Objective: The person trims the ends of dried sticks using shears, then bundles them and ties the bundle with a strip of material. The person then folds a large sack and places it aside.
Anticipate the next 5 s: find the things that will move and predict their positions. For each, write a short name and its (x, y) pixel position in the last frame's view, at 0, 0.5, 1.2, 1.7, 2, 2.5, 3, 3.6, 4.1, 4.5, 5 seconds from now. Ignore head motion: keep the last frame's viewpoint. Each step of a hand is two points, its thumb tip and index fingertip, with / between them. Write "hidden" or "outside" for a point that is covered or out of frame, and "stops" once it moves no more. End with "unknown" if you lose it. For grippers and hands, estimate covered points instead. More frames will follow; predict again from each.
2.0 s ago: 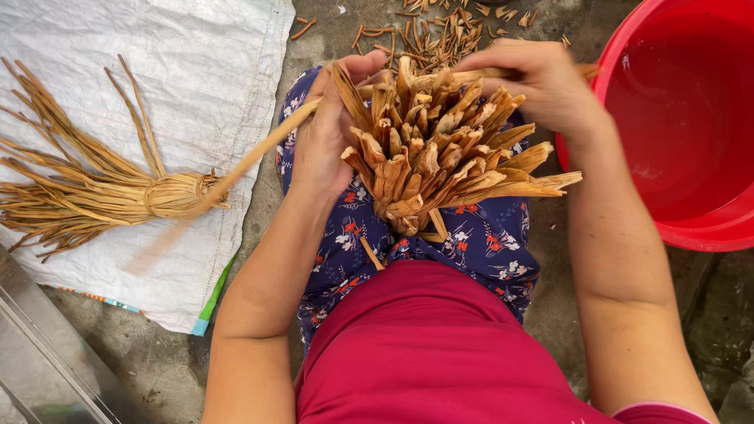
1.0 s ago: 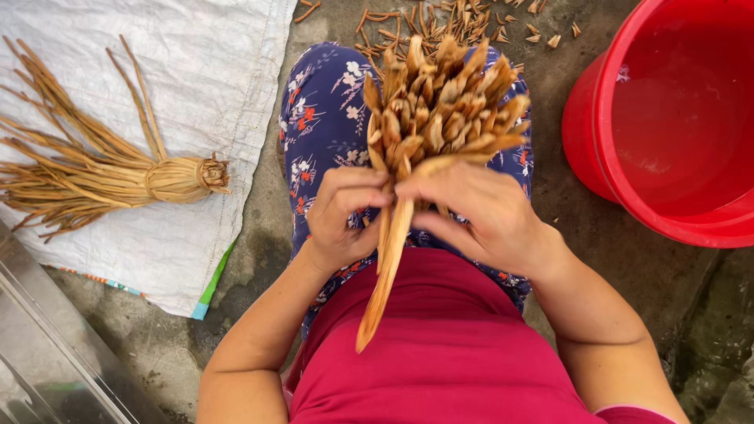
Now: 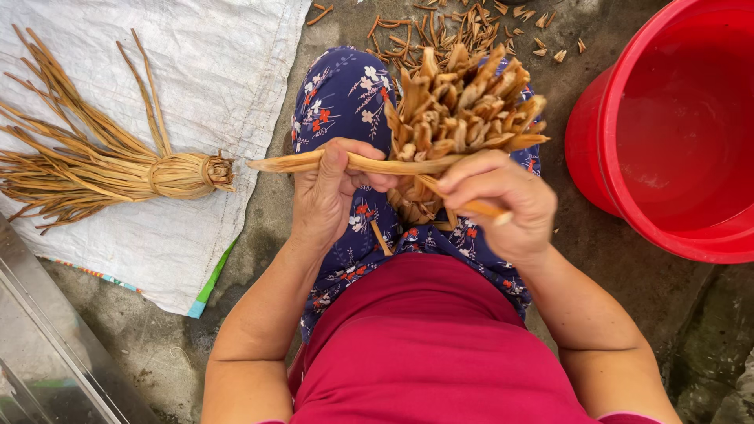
thick bundle of dried stalks: (454, 124) (460, 134) (446, 131) (457, 138) (460, 146) (470, 179) (465, 211) (480, 189) (487, 177) (474, 166) (466, 165)
flat dried tying strip: (395, 166) (412, 175) (414, 182) (415, 180) (407, 190) (417, 228) (390, 254) (399, 220) (414, 198) (411, 159) (409, 150)
left hand: (333, 151)/(375, 154) (319, 150)/(357, 161) (332, 110)/(383, 103) (316, 111)/(359, 133) (313, 112)/(344, 141) (315, 147)/(309, 229) (301, 209)/(269, 275) (234, 163)/(256, 237) (250, 61)/(287, 161) (289, 5)/(344, 63) (369, 62)/(389, 51)
right hand: (454, 208)/(455, 199) (492, 215)/(488, 203) (476, 199)/(466, 192) (486, 220)/(490, 209) (450, 269)/(456, 259) (556, 262)/(547, 268) (594, 302)/(578, 309) (673, 235)/(636, 250) (692, 207)/(649, 222) (649, 125)/(617, 155) (628, 116)/(603, 140)

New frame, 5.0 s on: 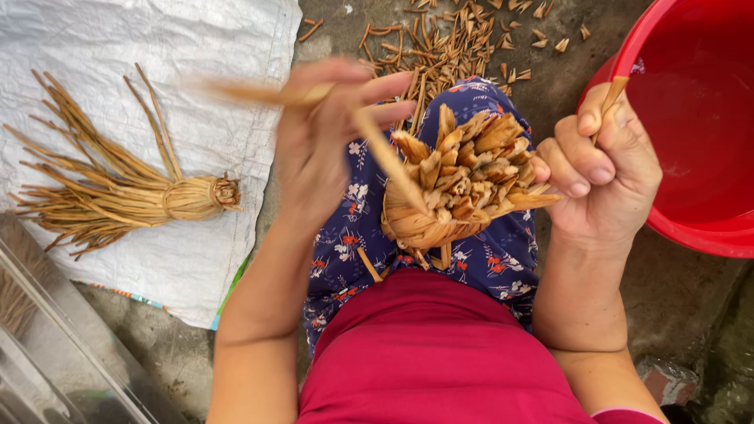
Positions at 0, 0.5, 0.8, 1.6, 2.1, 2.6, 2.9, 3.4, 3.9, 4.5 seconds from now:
thick bundle of dried stalks: (454, 183) (452, 177) (451, 196) (447, 192) (436, 199) (437, 200) (435, 200) (432, 202) (426, 207) (424, 207)
flat dried tying strip: (395, 171) (422, 145) (426, 160) (428, 161) (411, 171) (412, 173) (411, 173) (408, 174) (401, 176) (389, 186)
left hand: (343, 93)/(364, 78) (445, 67)/(457, 84) (465, 82)/(472, 100) (516, 129)/(508, 141) (533, 140)/(519, 168) (518, 136)/(504, 164) (521, 139)/(506, 157) (511, 157)/(475, 153) (510, 164)/(504, 156) (487, 145)/(489, 154)
right hand: (623, 117)/(599, 144) (595, 113)/(575, 141) (600, 129)/(577, 150) (543, 96)/(541, 110) (538, 109)/(545, 121) (527, 166)/(535, 148) (505, 155)/(518, 145) (518, 181)/(503, 162) (491, 195)/(493, 162) (480, 216)/(485, 213)

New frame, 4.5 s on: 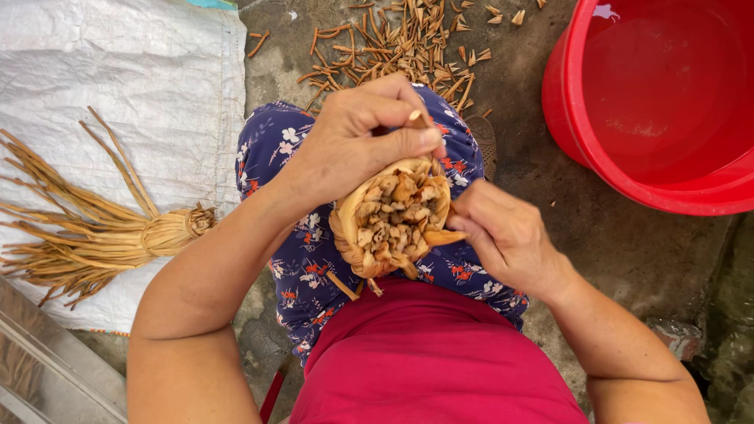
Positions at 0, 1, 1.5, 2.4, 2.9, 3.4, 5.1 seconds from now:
thick bundle of dried stalks: (392, 218) (408, 253) (410, 280) (421, 228) (371, 115) (395, 36) (187, 59)
flat dried tying strip: (353, 203) (368, 234) (369, 262) (392, 215) hidden hidden hidden
left hand: (441, 148)/(446, 156) (418, 166)/(425, 206) (432, 181)/(406, 220) (416, 292)/(396, 160) (391, 152)/(353, 64) (373, 8)/outside (39, 66)/outside
right hand: (452, 216)/(457, 211) (479, 241)/(462, 225) (474, 251)/(468, 235) (407, 307)/(424, 172) (494, 175)/outside outside (419, 34)/outside

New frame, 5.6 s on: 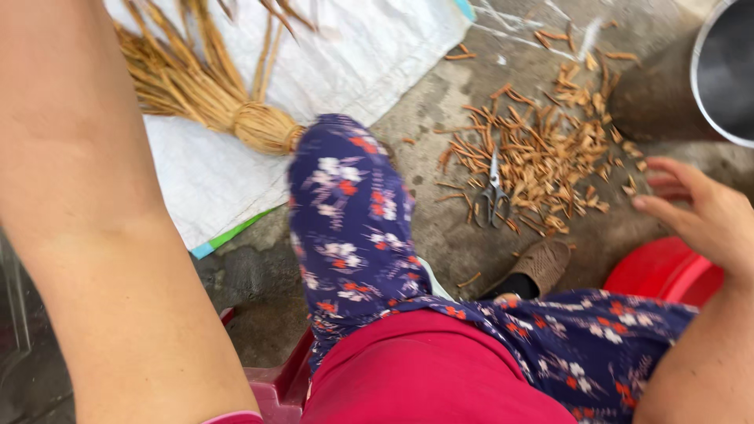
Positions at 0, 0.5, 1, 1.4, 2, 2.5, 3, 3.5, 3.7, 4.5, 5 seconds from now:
thick bundle of dried stalks: (308, 76) (248, 120) (241, 118) (249, 130) (271, 89) (275, 95) (275, 95) (275, 95) hidden hidden hidden
tied bundle of dried stalks: (212, 94) (212, 94) (212, 94) (224, 45) (254, 19) (275, 31) (275, 31) (275, 31) hidden hidden hidden
large white and green printed sack: (318, 71) (318, 71) (318, 71) (318, 71) (318, 71) (318, 71) (334, 38) (343, 49) (365, 76) (326, 62) (302, 87)
right hand: (638, 202)/(651, 164) (652, 216)/(657, 188) (475, 163)/(474, 137) (327, 138)/(329, 75) (343, 111)/(341, 64) (352, 138)/(344, 104) (335, 219)/(317, 168) (403, 173)/(398, 164) (439, 151)/(433, 149) (360, 75)/(384, 0) (340, 121)/(350, 121)

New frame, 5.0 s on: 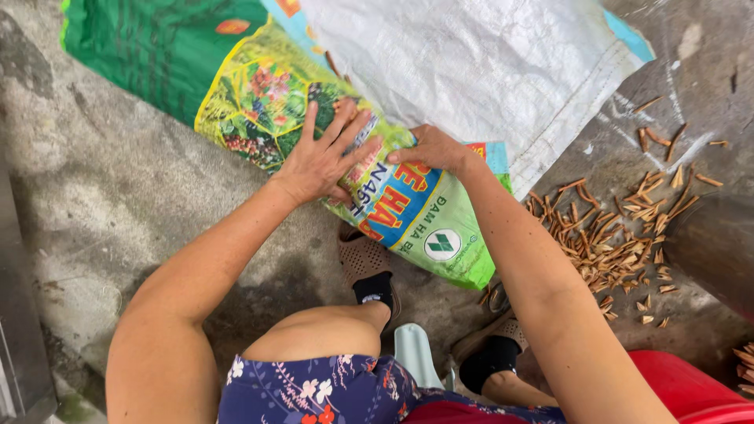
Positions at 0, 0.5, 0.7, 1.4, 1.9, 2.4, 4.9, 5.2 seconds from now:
large white and green printed sack: (336, 112) (341, 134) (348, 169) (337, 169) (343, 159) (347, 130) (407, 132) (384, 156)
left hand: (347, 201)/(385, 129) (365, 194)/(367, 136) (370, 211)/(361, 173) (321, 145)/(294, 129) (322, 135)/(313, 104) (356, 198)/(376, 132) (384, 125)/(366, 85) (367, 122)/(356, 101)
right hand: (371, 155)/(378, 142) (399, 207)/(430, 147) (400, 287)/(428, 210) (420, 252)/(428, 192) (426, 228)/(430, 173) (423, 173)/(435, 121) unknown

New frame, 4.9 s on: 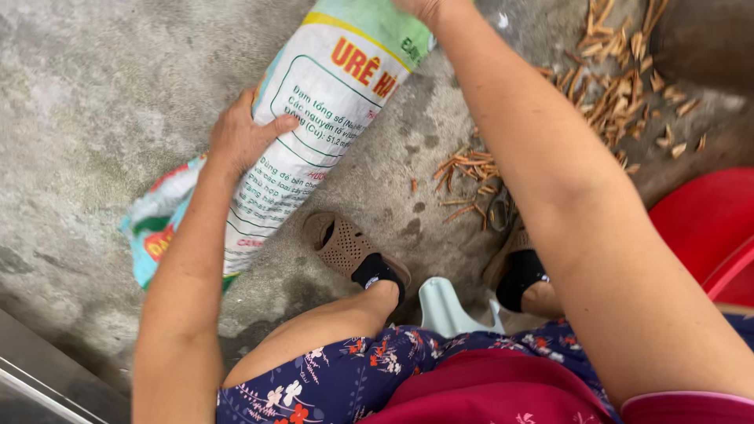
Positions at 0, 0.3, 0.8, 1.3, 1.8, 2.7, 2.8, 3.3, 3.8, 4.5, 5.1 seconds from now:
large white and green printed sack: (306, 130) (297, 152) (299, 95) (331, 122) (358, 129) outside outside outside outside outside outside
dark-handled metal shears: (501, 208) (501, 208) (487, 162) (500, 167) (533, 181) outside outside outside outside outside outside
left hand: (300, 118)/(265, 85) (288, 121)/(269, 103) (289, 115)/(256, 99) (339, 135)/(300, 114) (360, 129)/(334, 77) outside (745, 175)/outside outside outside outside outside

